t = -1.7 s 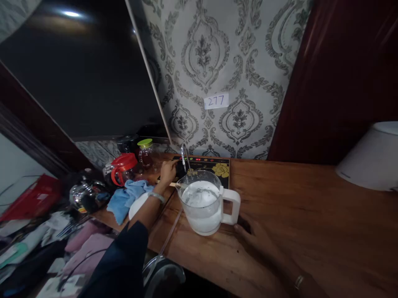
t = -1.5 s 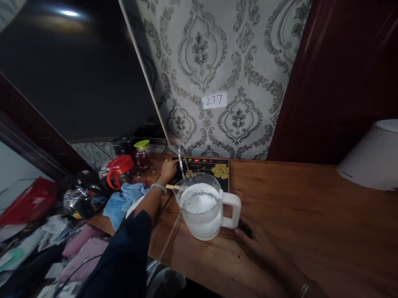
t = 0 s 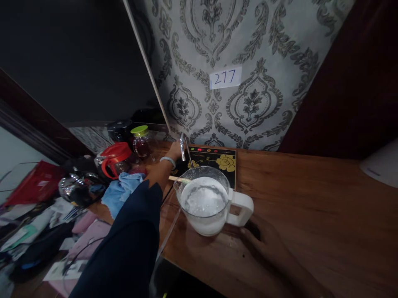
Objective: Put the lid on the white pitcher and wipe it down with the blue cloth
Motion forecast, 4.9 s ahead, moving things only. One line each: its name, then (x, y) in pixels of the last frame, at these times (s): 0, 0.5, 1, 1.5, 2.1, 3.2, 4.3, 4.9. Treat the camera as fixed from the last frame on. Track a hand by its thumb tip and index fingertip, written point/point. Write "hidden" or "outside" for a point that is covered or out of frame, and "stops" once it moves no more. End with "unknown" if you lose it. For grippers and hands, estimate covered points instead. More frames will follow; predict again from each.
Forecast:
round white pitcher lid: (120, 227) (120, 227) (126, 235) (125, 234) hidden hidden hidden hidden
left hand: (185, 148)/(187, 145) (159, 164)/(164, 159) (141, 202)/(138, 194) (144, 199)/(141, 196) (141, 218)/(144, 204) (161, 235)/(168, 204) (161, 248)/(162, 225) (148, 224)/(154, 210)

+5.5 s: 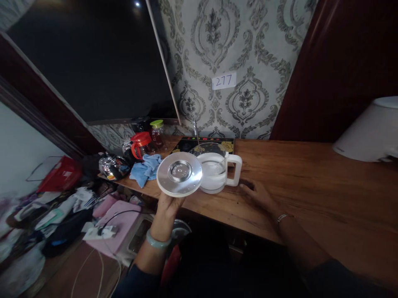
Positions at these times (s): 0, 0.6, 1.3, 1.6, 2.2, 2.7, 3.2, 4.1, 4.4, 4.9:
white-handled glass pitcher: (213, 171) (213, 171) (213, 171) (213, 171) (213, 171) (213, 171) (215, 171) (225, 176) stops
round white pitcher lid: (180, 174) (178, 173) (189, 158) (196, 164) (209, 168) (202, 171) (197, 162) (220, 153) (221, 153) (224, 154)
left hand: (170, 170)/(178, 164) (168, 172)/(175, 163) (184, 155)/(182, 147) (190, 161)/(191, 151) (209, 182)/(200, 171) (201, 178)/(198, 167) (193, 164)/(193, 157) (217, 152)/(219, 148) stops
right hand: (240, 185)/(235, 180) (240, 186)/(235, 180) (246, 178)/(243, 170) (236, 185)/(241, 163) (224, 178)/(217, 170) (241, 174)/(236, 161) (231, 165)/(228, 163) (248, 170)/(243, 167) stops

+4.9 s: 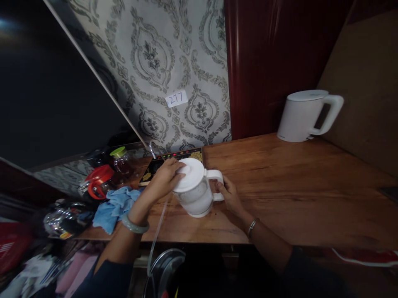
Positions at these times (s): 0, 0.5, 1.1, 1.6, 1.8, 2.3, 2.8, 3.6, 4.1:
white-handled glass pitcher: (196, 195) (196, 195) (194, 196) (193, 195) (193, 195) (195, 195) (203, 195) stops
round white pitcher lid: (188, 174) (189, 175) (187, 174) (185, 175) (186, 175) (185, 174) (197, 174) stops
left hand: (184, 174)/(186, 168) (187, 174)/(188, 165) (170, 172)/(172, 160) (191, 204)/(176, 189) (194, 207)/(177, 191) (194, 207)/(182, 192) (199, 212)/(189, 195) (193, 217)/(191, 204) (193, 217)/(191, 205)
right hand: (216, 182)/(212, 178) (216, 182)/(212, 179) (214, 183)/(212, 179) (212, 185)/(214, 187) (212, 184)/(213, 186) (212, 183)/(213, 184) (222, 178)/(227, 187) (225, 178)/(231, 188) (236, 200)/(238, 190)

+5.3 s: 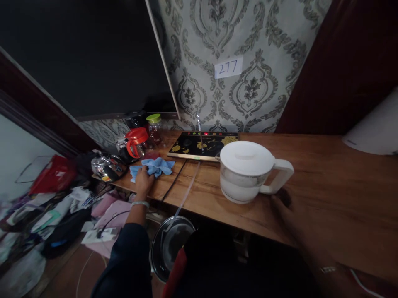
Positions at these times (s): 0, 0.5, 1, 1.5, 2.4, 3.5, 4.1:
blue cloth: (153, 168) (188, 197) (240, 213) (252, 218) (261, 220) (208, 172) (205, 201)
left hand: (153, 172)/(150, 168) (187, 206)/(181, 193) (242, 229)/(245, 219) (257, 226)/(261, 217) (268, 226)/(270, 219) (216, 181)/(216, 168) (207, 207)/(210, 195)
right hand: (271, 194)/(271, 185) (272, 193)/(272, 184) (272, 193)/(273, 182) (271, 236)/(272, 202) (262, 225)/(255, 206) (260, 214)/(254, 203) (257, 217)/(249, 209)

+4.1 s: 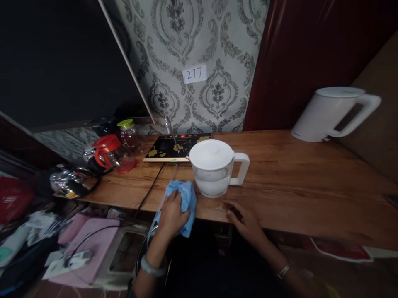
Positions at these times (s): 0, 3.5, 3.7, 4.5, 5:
blue cloth: (182, 204) (250, 191) (235, 174) (248, 161) (234, 184)
left hand: (185, 209)/(187, 197) (186, 179)/(192, 178) (201, 193)/(208, 191) (173, 179)/(188, 196) (174, 180)/(188, 194)
right hand: (229, 210)/(222, 204) (259, 185)/(262, 169) (228, 182)/(239, 158) (251, 163)/(250, 153) (228, 169)/(224, 170)

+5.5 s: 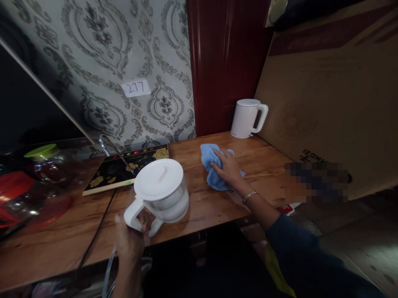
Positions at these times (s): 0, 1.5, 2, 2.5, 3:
blue cloth: (216, 167) (206, 151) (239, 144) (251, 162) (213, 189)
right hand: (210, 166)/(208, 153) (194, 157)/(191, 150) (223, 144)/(224, 138) (232, 161)/(232, 154) (193, 198)/(188, 187)

